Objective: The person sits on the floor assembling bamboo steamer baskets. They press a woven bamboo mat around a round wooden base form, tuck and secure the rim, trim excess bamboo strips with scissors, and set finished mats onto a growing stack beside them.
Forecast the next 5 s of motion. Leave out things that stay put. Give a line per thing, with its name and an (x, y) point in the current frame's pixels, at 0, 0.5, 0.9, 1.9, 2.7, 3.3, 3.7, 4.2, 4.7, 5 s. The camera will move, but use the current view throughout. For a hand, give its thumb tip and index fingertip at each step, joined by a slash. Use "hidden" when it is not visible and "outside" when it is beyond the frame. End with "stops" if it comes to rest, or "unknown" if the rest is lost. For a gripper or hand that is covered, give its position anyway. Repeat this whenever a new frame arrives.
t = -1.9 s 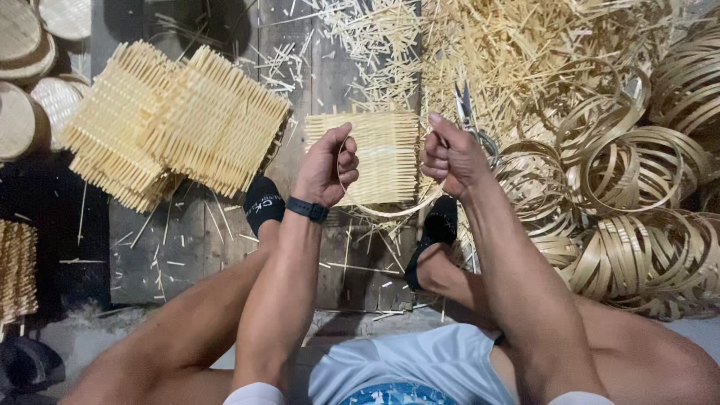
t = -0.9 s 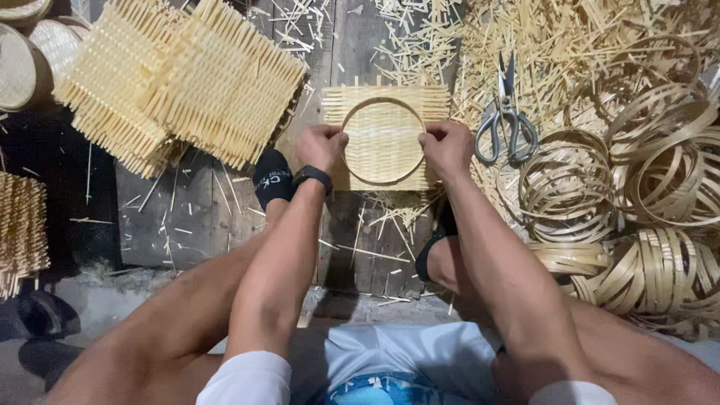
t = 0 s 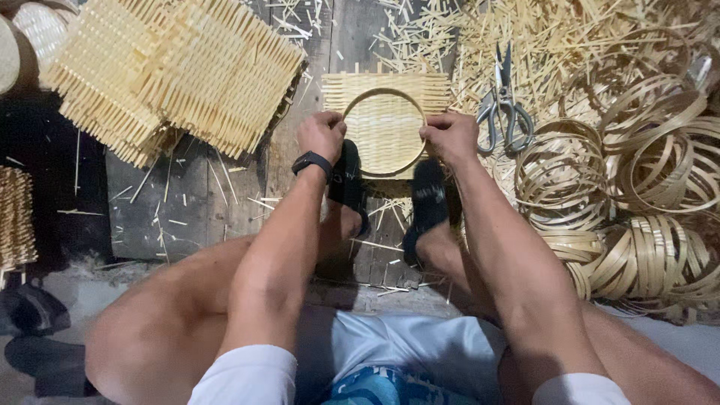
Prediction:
large metal scissors: (503, 104) (503, 104) (503, 104) (503, 104) (494, 111) (476, 155) (456, 157) (444, 138) (447, 139) (441, 135)
round wooden form with block handle: hidden hidden hidden hidden (383, 134) (390, 131) (388, 128) (402, 134) (404, 138) (407, 139)
woven bamboo mat: (385, 124) (407, 102) (408, 102) (396, 117) (391, 98) (401, 83) (396, 80) (403, 88) (407, 91) (410, 92)
bamboo rim hoop: (384, 133) (390, 131) (393, 133) (389, 124) (374, 137) (388, 129) (385, 127) (399, 130) (395, 137) (399, 137)
left hand: (345, 123)/(341, 114) (375, 92)/(374, 83) (382, 97)/(383, 91) (389, 116)/(382, 90) (400, 148)/(372, 108) (408, 155)/(371, 110) (406, 148)/(369, 108) (412, 153)/(380, 108) (397, 163)/(397, 107) (394, 155)/(409, 111)
right hand: (419, 127)/(423, 117) (368, 178)/(381, 131) (364, 182)/(366, 140) (531, 103)/(550, 121) (486, 140)/(518, 119) (457, 158)/(454, 163) (448, 165)/(472, 171) (459, 148)/(481, 134) (468, 153)/(478, 152) (463, 152)/(478, 137)

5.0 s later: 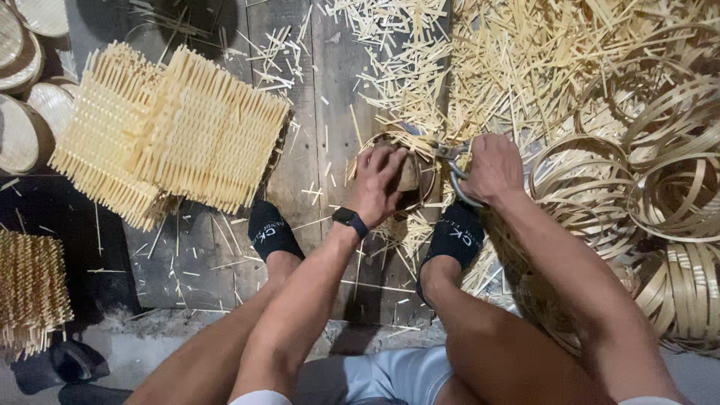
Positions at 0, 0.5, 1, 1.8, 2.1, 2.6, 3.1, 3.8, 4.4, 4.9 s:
large metal scissors: (448, 154) (456, 156) (455, 159) (452, 157) (460, 160) (458, 157) (520, 122) (535, 101) (493, 124) (493, 124)
round wooden form with block handle: (405, 174) (398, 170) (387, 168) (389, 165) (387, 165) (391, 167) (396, 170) (389, 171) (407, 186) (405, 183)
woven bamboo mat: (396, 139) (378, 137) (378, 130) hidden hidden hidden hidden hidden hidden hidden
bamboo rim hoop: (396, 173) (388, 171) (383, 165) (388, 167) (387, 165) (388, 168) (394, 167) (390, 169) (407, 180) (404, 181)
left hand: (394, 191)/(403, 147) (399, 197)/(380, 143) (407, 190)/(370, 144) (395, 195)/(398, 143) (406, 199)/(403, 153) (384, 200)/(410, 174) (409, 196)/(381, 146) (374, 135)/(360, 123) (403, 140)/(396, 137) (372, 176)/(366, 176)
right hand: (471, 174)/(487, 157) (465, 173)/(484, 168) (460, 166)/(480, 157) (457, 167)/(480, 145) (463, 169)/(487, 154) (466, 171)/(487, 168) (508, 149)/(531, 151) (531, 98)/(540, 110) (428, 164)/(435, 167) (433, 178)/(434, 177)

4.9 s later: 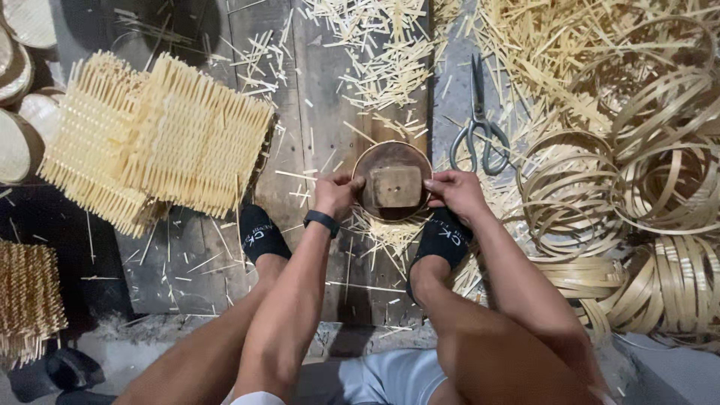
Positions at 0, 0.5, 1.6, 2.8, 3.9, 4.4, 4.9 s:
round wooden form with block handle: (394, 183) (392, 174) (441, 192) (386, 174) hidden hidden hidden
bamboo rim hoop: (393, 181) (392, 176) (358, 208) hidden hidden hidden hidden
woven bamboo mat: (196, 135) (196, 135) (196, 135) (179, 139) (370, 175) (366, 182) (366, 182)
left hand: (361, 177)/(356, 177) (369, 194)/(373, 196) (330, 200)/(326, 199) (235, 162)/(210, 134) (322, 182)/(305, 167) (272, 169)/(253, 159) (403, 121)/(428, 177)
right hand: (421, 178)/(422, 177) (415, 189)/(414, 194) (454, 189)/(449, 170) (417, 182)/(415, 188) (470, 148)/(494, 130) outside (424, 208)/(427, 200)

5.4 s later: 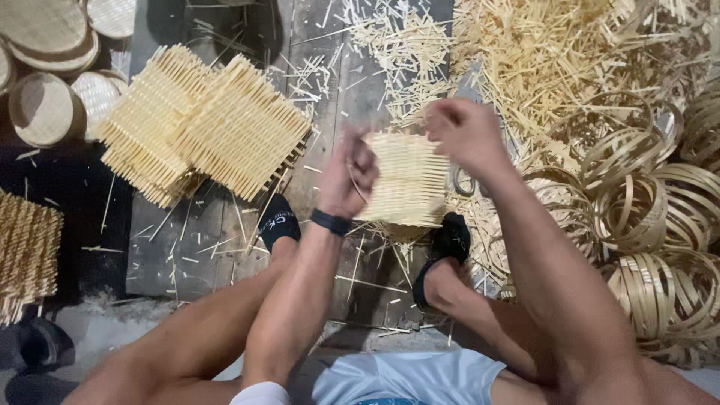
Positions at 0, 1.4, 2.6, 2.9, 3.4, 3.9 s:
woven bamboo mat: (399, 180) (399, 180) (399, 180) (415, 160) (398, 175) (395, 180)
bamboo rim hoop: (394, 169) (388, 184) (388, 184) (395, 185) (392, 188) (388, 192)
left hand: (345, 126)/(370, 129) (358, 171)/(351, 169) (359, 167)/(354, 161) (391, 149)/(395, 143) (388, 150)/(388, 152) (389, 146)/(385, 154)
right hand: (426, 124)/(426, 121) (421, 176)/(427, 172) (417, 178)/(426, 174) (373, 223)/(384, 180) (392, 161)/(407, 139) (395, 145)/(396, 160)

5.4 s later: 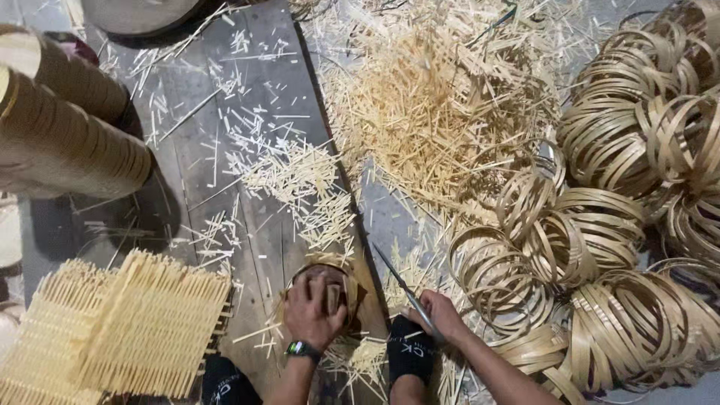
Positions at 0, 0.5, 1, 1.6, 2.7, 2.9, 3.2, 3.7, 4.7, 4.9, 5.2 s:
large metal scissors: (407, 292) (390, 283) (376, 274) (388, 271) (382, 272) (382, 270) (385, 269) (385, 268) (387, 269) (382, 269) (388, 270)
round wooden form with block handle: (326, 292) (334, 293) (343, 293) (334, 291) (338, 291) stops
woven bamboo mat: (332, 263) (336, 263) (339, 264) (320, 261) (316, 265) (315, 264) (317, 265) (319, 267) (313, 269) hidden hidden
bamboo rim hoop: (323, 297) (334, 295) (338, 295) (328, 294) (335, 293) stops
left hand: (339, 311)/(316, 275) (349, 313)/(313, 273) (361, 312)/(319, 269) (350, 305)/(323, 266) (352, 306)/(315, 273) (351, 308)/(316, 273) (346, 313)/(319, 272) (355, 314)/(332, 273) (344, 323)/(329, 270) (354, 305)/(309, 272) (351, 312)/(323, 268)
right hand: (404, 317)/(423, 313) (403, 299)/(411, 282) (397, 290)/(403, 260) (397, 279)/(403, 262) (405, 280)/(411, 266) (400, 276)/(406, 260) (407, 272)/(411, 262) (405, 280)/(409, 265) (409, 273)/(417, 271) (405, 273)/(406, 256) (412, 280)/(415, 266)

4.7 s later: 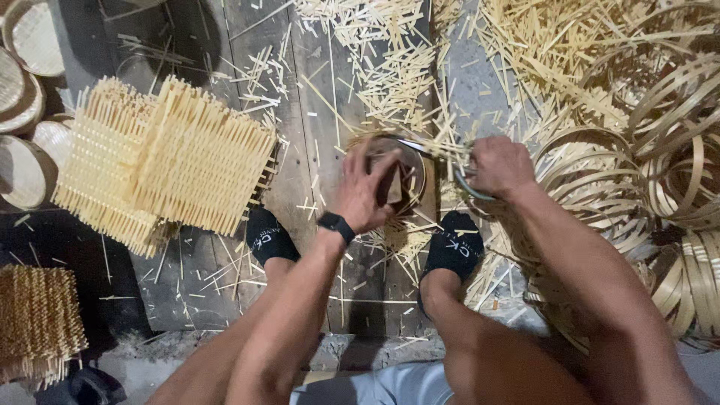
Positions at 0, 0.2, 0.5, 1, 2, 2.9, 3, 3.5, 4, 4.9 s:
large metal scissors: (450, 158) (445, 156) (452, 158) (444, 163) (499, 128) stops
round wooden form with block handle: (390, 178) (393, 175) (392, 174) (391, 179) (394, 192) (390, 192) (387, 192) (383, 188) (411, 196) (447, 196)
woven bamboo mat: (369, 139) hidden hidden hidden hidden hidden hidden hidden (384, 182) outside
bamboo rim hoop: (386, 177) (391, 176) (386, 175) (384, 178) (395, 189) (392, 195) (387, 193) (384, 190) (386, 182) outside
left hand: (391, 205)/(386, 144) (406, 189)/(363, 142) (400, 195)/(379, 141) (388, 205)/(396, 149) (377, 161)/(372, 147) (361, 196)/(367, 202) (361, 206)/(368, 205) (375, 218)/(375, 202) (391, 194)/(377, 170) (333, 132)/(350, 138)
right hand: (474, 167)/(483, 166) (471, 167)/(478, 147) (476, 176)/(484, 161) (459, 180)/(473, 151) (453, 165)/(468, 151) (426, 196)/(426, 200) (420, 197)/(422, 202) (410, 204)/(414, 210) (411, 188)/(410, 176) (460, 192)/(451, 174)

